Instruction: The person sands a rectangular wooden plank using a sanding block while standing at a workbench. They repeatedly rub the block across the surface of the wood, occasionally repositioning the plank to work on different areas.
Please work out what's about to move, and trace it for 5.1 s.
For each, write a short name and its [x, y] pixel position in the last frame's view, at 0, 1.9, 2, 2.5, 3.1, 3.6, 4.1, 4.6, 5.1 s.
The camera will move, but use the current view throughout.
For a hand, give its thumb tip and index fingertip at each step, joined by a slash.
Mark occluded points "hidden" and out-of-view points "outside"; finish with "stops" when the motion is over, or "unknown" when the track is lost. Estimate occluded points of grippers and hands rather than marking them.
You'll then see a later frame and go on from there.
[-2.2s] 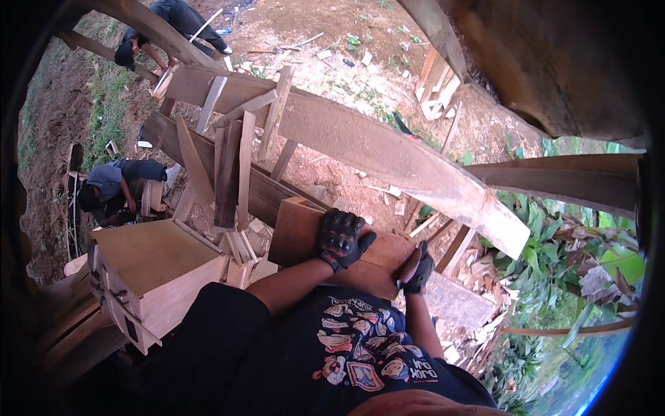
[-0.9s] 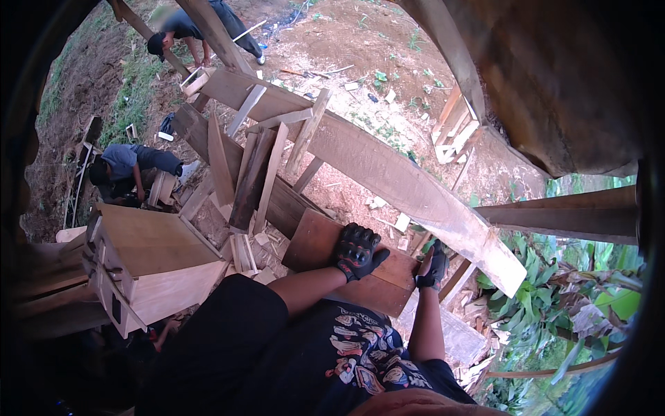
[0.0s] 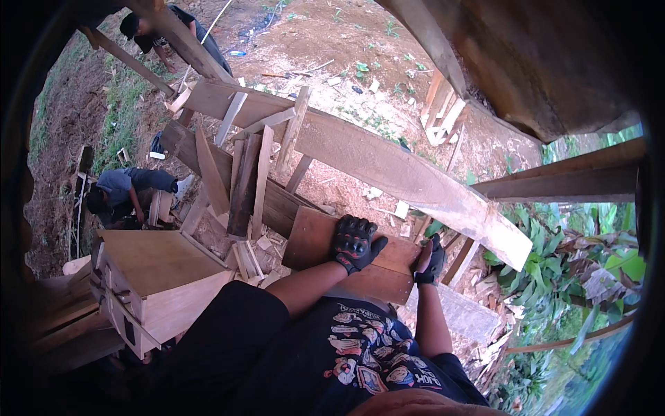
sanding block: [423, 257] [409, 292] [411, 277] [414, 278] [407, 289] [408, 292] [405, 299] [411, 288] [418, 269]
right hand: [428, 243]/[426, 243] [416, 276]/[417, 271] [419, 260]/[419, 258] [419, 261]/[420, 261] [414, 273]/[413, 275] [416, 277]/[409, 285] [414, 284]/[413, 284] [421, 272]/[420, 270] [427, 254]/[423, 254]

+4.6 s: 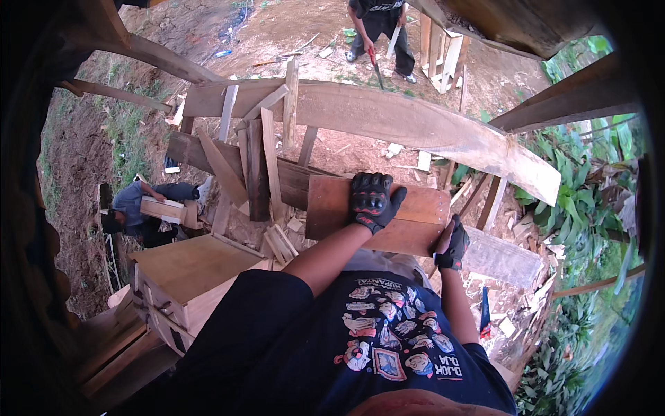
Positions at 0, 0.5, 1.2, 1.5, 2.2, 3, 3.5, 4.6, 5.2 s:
sanding block: [445, 238] [448, 217] [443, 242] [448, 215] [440, 244] [450, 197] [451, 194] [426, 194] [426, 195]
right hand: [452, 220]/[451, 218] [454, 200]/[451, 200] [448, 227]/[440, 237] [455, 204]/[452, 209] [448, 229]/[445, 235] [459, 181]/[455, 190] [456, 179]/[453, 188] [431, 176]/[434, 176] [428, 169]/[434, 175]

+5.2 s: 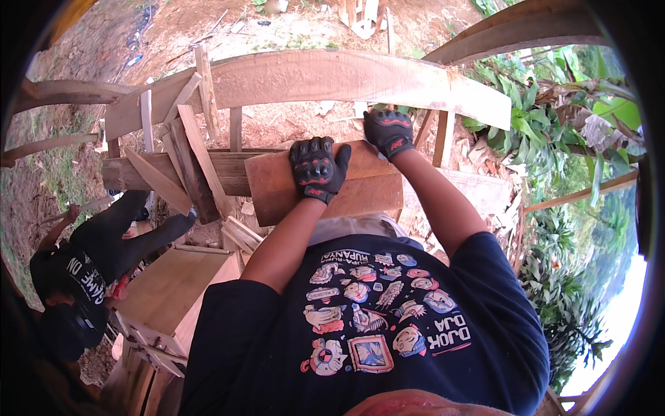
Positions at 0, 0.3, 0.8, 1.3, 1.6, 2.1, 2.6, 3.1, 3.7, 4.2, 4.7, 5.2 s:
reddish-brown wooden plank box: [325, 181] [324, 181] [326, 182] [324, 182] [325, 180] [326, 179] [328, 161] [324, 157] [321, 150] stops
sanding block: [373, 146] [383, 144] [368, 136] [363, 137] [427, 123] [404, 167] [414, 148] [399, 170] [399, 168] [409, 167] [408, 167] [394, 157]
left hand: [346, 148]/[331, 146] [347, 149]/[331, 146] [347, 147]/[330, 145] [346, 148]/[330, 145] [345, 147]/[327, 145] [343, 148]/[326, 146] [344, 124]/[322, 123] [341, 122]/[318, 121] [334, 114]/[312, 116] [338, 111]/[316, 114] [335, 109]/[311, 110] [334, 113]/[311, 116]
right hand: [368, 119]/[376, 124] [377, 122]/[384, 122] [368, 111]/[373, 114] [354, 111]/[364, 118] [423, 111]/[427, 115] [404, 148]/[403, 150] [414, 133]/[413, 143] [403, 156]/[400, 160] [402, 146]/[395, 160] [429, 147]/[416, 157] [417, 148]/[407, 153] [395, 139]/[387, 145]

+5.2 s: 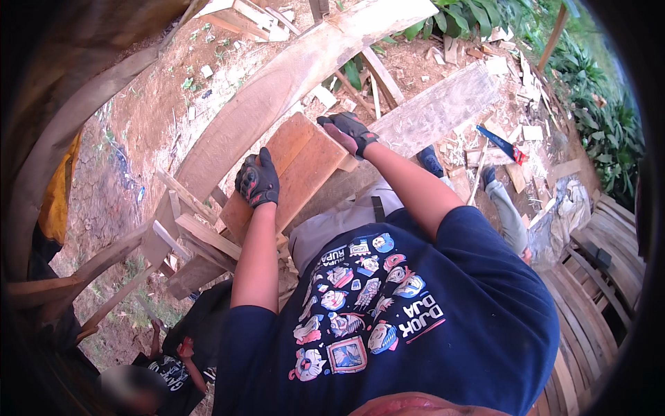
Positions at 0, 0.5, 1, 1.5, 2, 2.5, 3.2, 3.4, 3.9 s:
reddish-brown wooden plank box: [285, 177] [290, 182] [296, 192] [297, 195] [294, 192] [294, 190] [291, 200] [295, 200] [294, 193]
sanding block: [340, 137] [339, 137] [336, 144] [363, 168] [363, 161] [330, 127] [356, 147] [374, 149] hidden
left hand: [263, 148]/[256, 161] [265, 154]/[260, 168] [273, 169]/[265, 177] [274, 173]/[267, 180] [272, 166]/[266, 176] [275, 164]/[268, 173] [275, 164]/[269, 172] [277, 161]/[272, 167] [279, 155]/[272, 159]
right hand: [322, 125]/[328, 131] [321, 125]/[322, 123] [319, 127]/[319, 125] [351, 150]/[354, 151] [364, 168]/[362, 148] [324, 132]/[329, 127] [341, 134]/[350, 140] [362, 138]/[367, 148] [366, 134]/[360, 125]

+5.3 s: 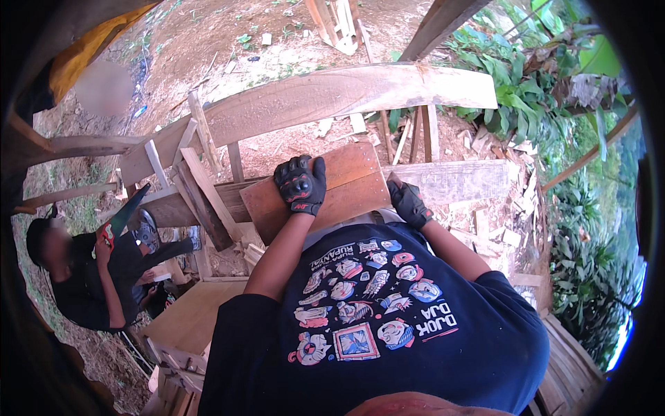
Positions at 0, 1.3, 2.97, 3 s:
reddish-brown wooden plank box: [317, 191] [320, 187] [315, 178] [315, 178]
left hand: [320, 160]/[308, 161] [324, 155]/[314, 159] [235, 172]/[237, 185] [234, 176]/[239, 189]
right hand: [390, 183]/[389, 183] [393, 176]/[391, 174] [407, 180]/[409, 179] [402, 178]/[407, 173]

